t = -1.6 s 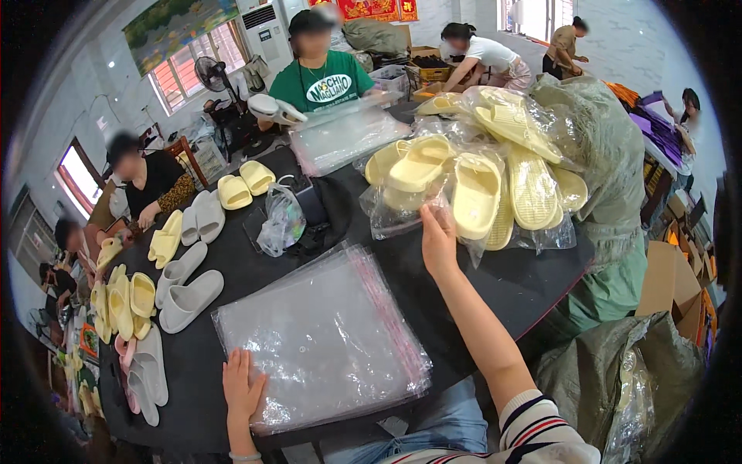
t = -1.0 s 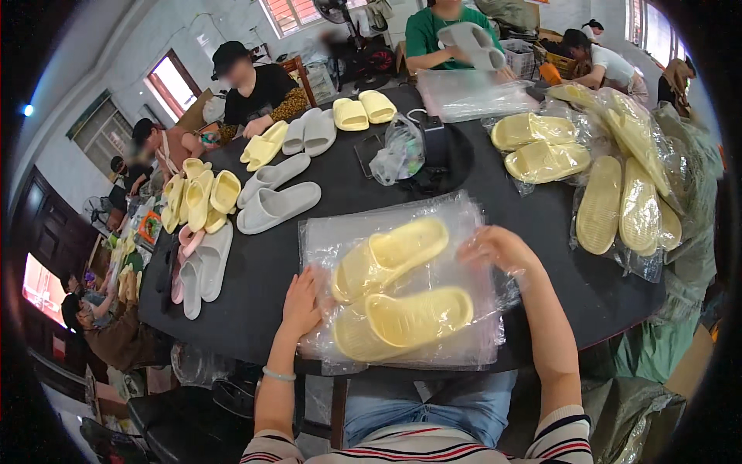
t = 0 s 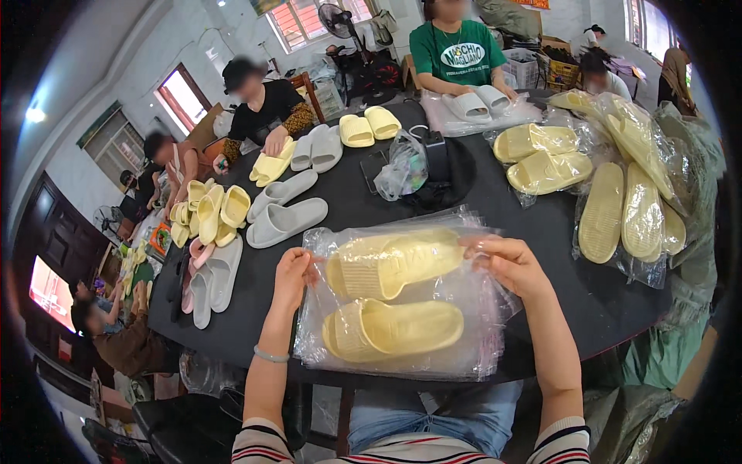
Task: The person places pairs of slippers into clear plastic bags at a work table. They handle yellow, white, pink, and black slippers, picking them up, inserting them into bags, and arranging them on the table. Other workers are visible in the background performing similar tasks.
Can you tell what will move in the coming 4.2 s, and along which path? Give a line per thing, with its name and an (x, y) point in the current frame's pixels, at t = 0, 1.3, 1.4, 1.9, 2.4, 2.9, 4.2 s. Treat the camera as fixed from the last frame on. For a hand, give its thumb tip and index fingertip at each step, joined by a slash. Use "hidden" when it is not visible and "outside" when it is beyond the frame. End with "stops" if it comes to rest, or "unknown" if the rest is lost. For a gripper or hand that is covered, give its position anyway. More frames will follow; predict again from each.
pair of yellow slippers: (392, 297) (379, 294) (375, 295) (490, 290) (488, 293) (573, 241) (382, 313)
left hand: (306, 256)/(307, 251) (337, 288)/(335, 269) (335, 288)/(334, 269) (354, 298)/(339, 274) (364, 306)/(353, 279) (366, 307)/(354, 280) (369, 299)/(366, 296)
right hand: (493, 258)/(473, 246) (413, 295)/(407, 286) (421, 293)/(421, 287) (554, 276)/(552, 260) (512, 291)/(501, 277) (578, 235)/(576, 218) (455, 271)/(452, 267)

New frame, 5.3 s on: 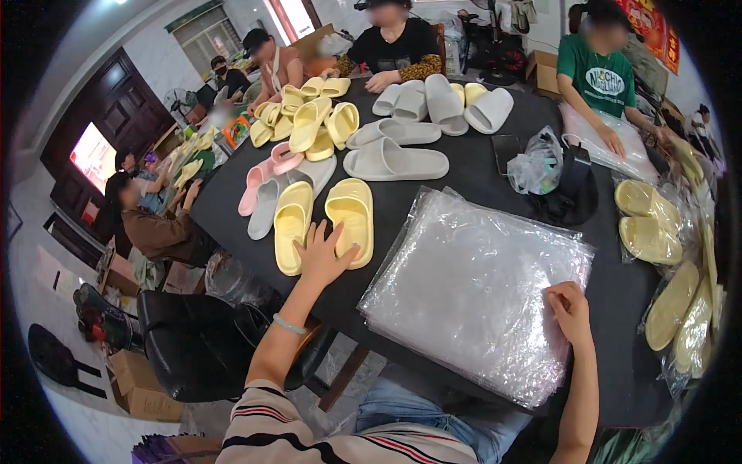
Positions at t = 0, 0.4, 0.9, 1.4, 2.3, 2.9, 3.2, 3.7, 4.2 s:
pair of yellow slippers: (323, 224) (326, 222) (333, 221) (304, 208) (261, 186) stops
left hand: (354, 249)/(337, 223) (328, 216)/(309, 202) (385, 252)/(363, 216) (335, 226)/(321, 206) (281, 196)/(271, 183) (314, 199)/(300, 182) (438, 191)/(431, 187) (450, 204)/(447, 177) (454, 225)/(450, 193)
right hand: (553, 296)/(550, 293) (553, 296)/(550, 292) (553, 297)/(550, 293) (560, 296)/(556, 292) (570, 298)/(567, 298) (553, 301)/(552, 294) (537, 309)/(551, 276) (530, 310)/(543, 278) (577, 287)/(594, 268)

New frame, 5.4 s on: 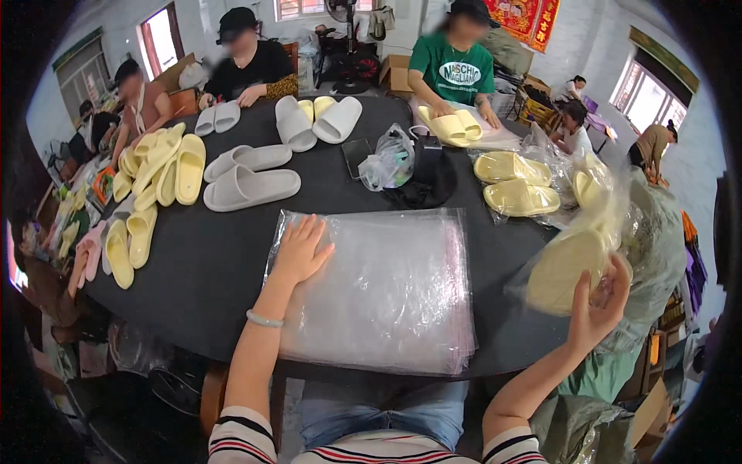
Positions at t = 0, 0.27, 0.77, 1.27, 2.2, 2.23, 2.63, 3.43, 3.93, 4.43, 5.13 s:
pair of yellow slippers: (570, 267) (463, 215) (397, 283) (398, 286) (387, 270) (387, 272) (382, 277) (360, 283) (365, 295) (366, 296) (368, 285)
clear plastic bag: (576, 255) (460, 207) (385, 286) (388, 294) (382, 287) (382, 288) (376, 292) (371, 295) (364, 300) (371, 299) (373, 296)
left hand: (330, 248)/(322, 222) (331, 251)/(324, 225) (310, 228)/(309, 217) (303, 232)/(304, 222) (289, 232)/(287, 215) (290, 232)/(288, 215) (295, 235)/(298, 221) (300, 232)/(306, 224) (293, 237)/(299, 229) (267, 311)/(255, 279) (273, 300)/(272, 269)
right hand: (588, 275)/(610, 258) (476, 254)/(478, 205) (475, 243)/(487, 247) (470, 296)/(458, 295) (473, 347)/(466, 349) (476, 349)/(468, 351) (434, 291)/(427, 270) (366, 290)/(359, 275) (367, 301)/(359, 287) (364, 302)/(361, 290) (367, 289)/(366, 280)

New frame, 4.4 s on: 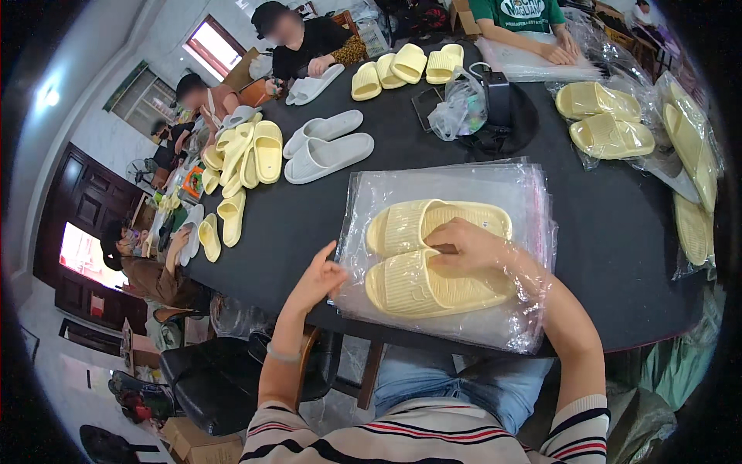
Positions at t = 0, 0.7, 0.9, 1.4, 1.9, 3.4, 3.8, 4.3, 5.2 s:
pair of yellow slippers: (436, 256) (438, 245) (440, 249) (514, 250) (588, 209) (449, 251) (394, 259) (258, 228) (229, 229)
left hand: (344, 274)/(335, 244) (347, 264)/(344, 234) (380, 245)/(373, 218) (389, 253)/(373, 222) (404, 263)/(378, 226) (451, 259)/(448, 254) (334, 211)/(329, 220) (245, 221)/(238, 216) (249, 245)/(243, 230)
right hand: (436, 263)/(433, 250) (440, 249)/(439, 238) (435, 251)/(434, 234) (526, 253)/(526, 240) (608, 225)/(607, 205) (509, 209)/(503, 219) (516, 213)/(510, 221) (513, 217)/(510, 220) (520, 222)/(515, 225)

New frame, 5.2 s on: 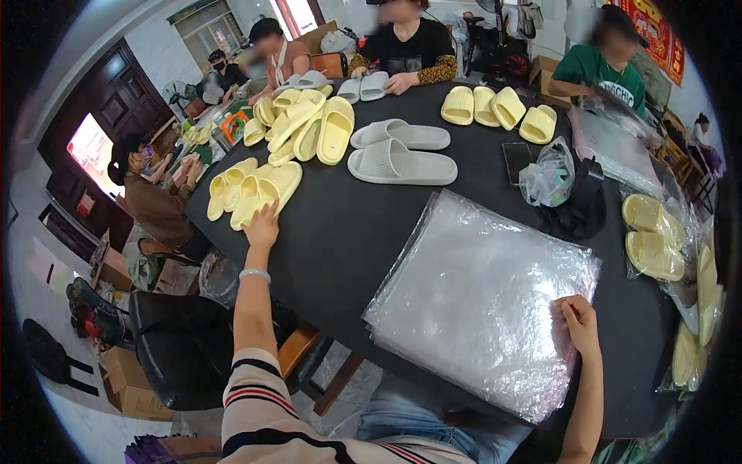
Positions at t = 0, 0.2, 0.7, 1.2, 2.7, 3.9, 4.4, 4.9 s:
pair of yellow slippers: (654, 237) (654, 237) (654, 237) (654, 237) (555, 331) (499, 313) (490, 317) (512, 306)
clear plastic bag: (653, 239) (653, 239) (653, 239) (653, 239) (542, 342) (488, 322) (481, 319) (489, 320)
left hand: (278, 218)/(277, 199) (274, 215)/(270, 196) (392, 232)/(385, 208) (415, 267)/(418, 237) (416, 268)/(424, 242) (417, 259)/(419, 232) (421, 262)/(427, 231) (420, 268)/(426, 235)
right hand: (565, 304)/(558, 305) (565, 306)/(561, 306) (593, 290)/(608, 273) (607, 283)/(614, 273) (420, 402)/(411, 391) (517, 338)/(534, 283) (503, 327)/(492, 296) (514, 319)/(514, 301)

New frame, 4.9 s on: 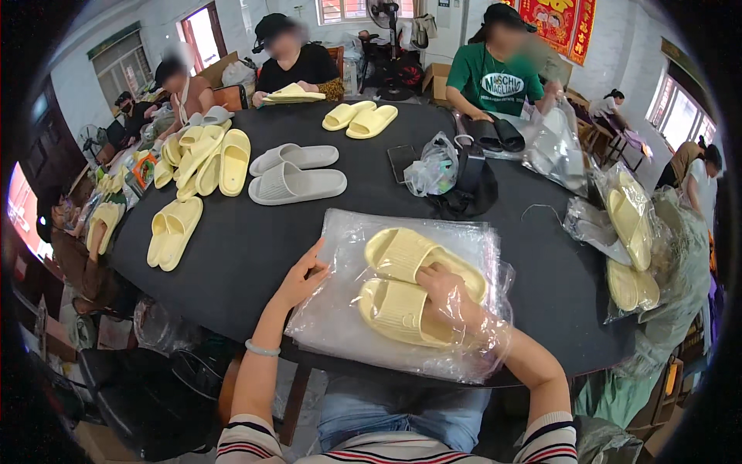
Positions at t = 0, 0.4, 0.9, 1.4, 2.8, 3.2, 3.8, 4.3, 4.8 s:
pair of yellow slippers: (417, 287) (444, 298) (586, 293) (457, 295) (466, 292) (434, 302) (457, 302) (436, 304) (393, 294)
left hand: (325, 273)/(325, 243) (320, 270)/(327, 256) (327, 274)/(333, 264) (311, 274)/(318, 259) (339, 324)/(347, 281) (338, 320)/(343, 277) (432, 312)/(434, 294) (427, 307)/(419, 299) (312, 233)/(308, 241)
right hand: (423, 297)/(417, 281) (449, 308)/(447, 292) (588, 280)/(584, 268) (469, 302)/(458, 290) (464, 302)/(464, 288) (420, 304)/(425, 290) (472, 256)/(458, 263) (461, 265)/(451, 270) (461, 268)/(453, 272)

